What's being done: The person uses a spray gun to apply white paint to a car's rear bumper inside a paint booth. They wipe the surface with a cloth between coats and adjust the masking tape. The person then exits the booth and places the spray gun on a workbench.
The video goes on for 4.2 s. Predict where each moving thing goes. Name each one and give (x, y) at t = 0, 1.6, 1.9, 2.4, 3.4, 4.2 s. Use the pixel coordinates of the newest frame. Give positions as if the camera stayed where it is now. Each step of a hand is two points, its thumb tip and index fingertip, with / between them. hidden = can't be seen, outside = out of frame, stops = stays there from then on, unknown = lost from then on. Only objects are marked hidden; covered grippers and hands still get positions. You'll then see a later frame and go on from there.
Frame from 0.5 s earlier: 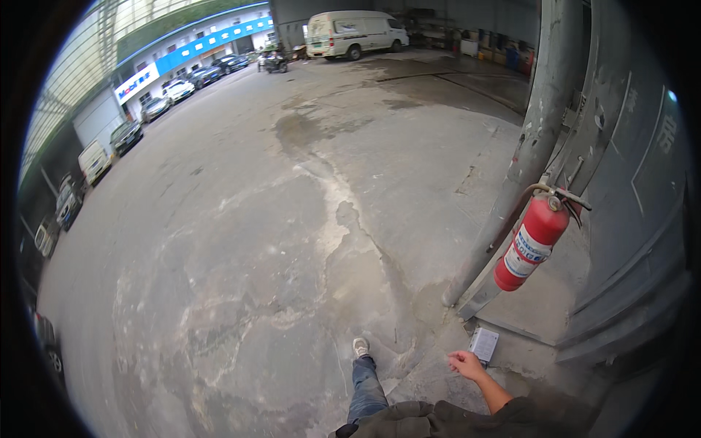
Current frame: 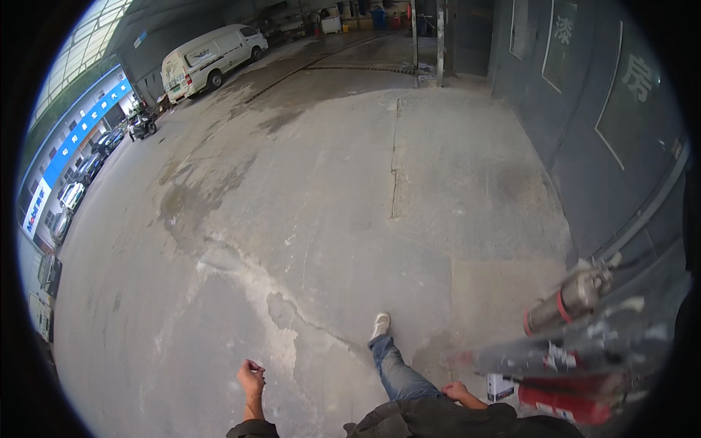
left hand: (258, 371)/(256, 369) (333, 101)/(331, 103) (345, 55)/(346, 53) (370, 66)/(368, 68) (457, 50)/(458, 52) (499, 60)/(498, 60)
right hand: (440, 393)/(439, 393) (395, 81)/(395, 81) (405, 80)/(405, 81) (416, 53)/(416, 54) (460, 55)/(460, 57) (512, 67)/(511, 68)

